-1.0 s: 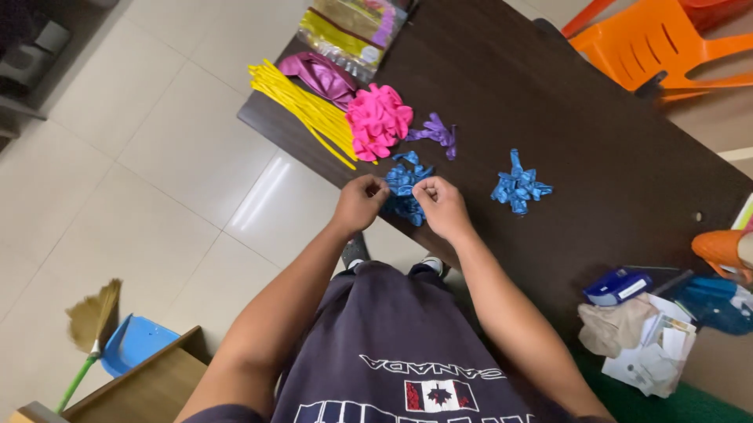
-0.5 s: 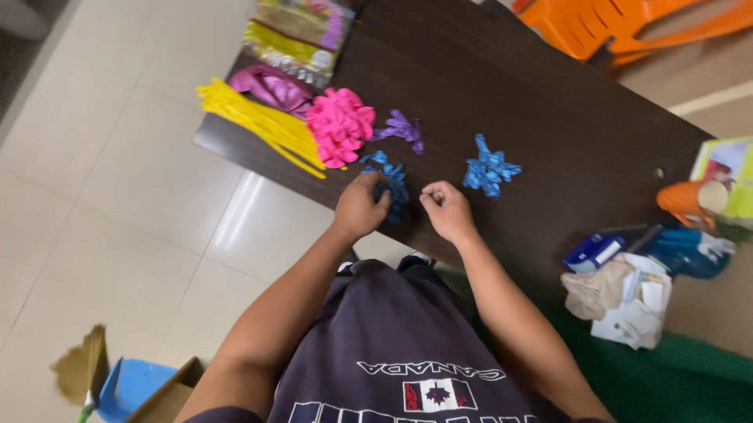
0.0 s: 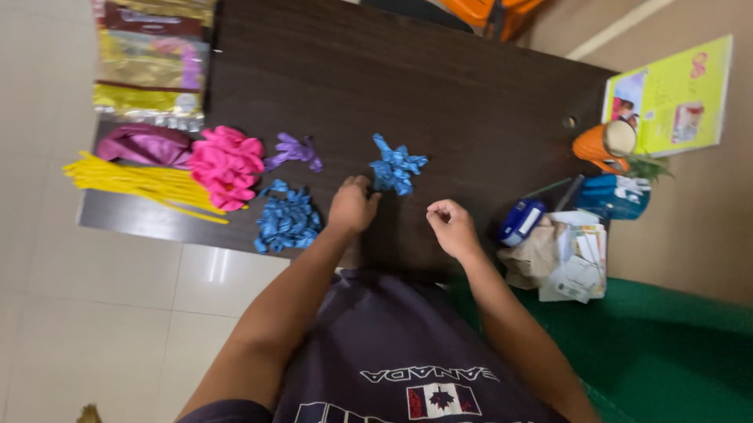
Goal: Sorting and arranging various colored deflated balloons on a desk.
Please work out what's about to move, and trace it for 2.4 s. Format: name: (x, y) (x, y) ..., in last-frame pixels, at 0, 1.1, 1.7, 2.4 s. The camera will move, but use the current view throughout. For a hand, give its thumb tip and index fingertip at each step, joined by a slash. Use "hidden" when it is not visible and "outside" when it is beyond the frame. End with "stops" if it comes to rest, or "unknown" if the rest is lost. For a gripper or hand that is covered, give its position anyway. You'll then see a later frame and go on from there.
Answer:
metallic blue deflated balloon: hidden (272, 206) (248, 213) (386, 184)
left hand: (377, 195)/(369, 185) (266, 213)/(260, 207) (252, 218)/(242, 203) (374, 197)/(378, 187)
right hand: (429, 214)/(431, 210) (289, 210)/(291, 207) (298, 217)/(295, 203) (438, 219)/(435, 208)

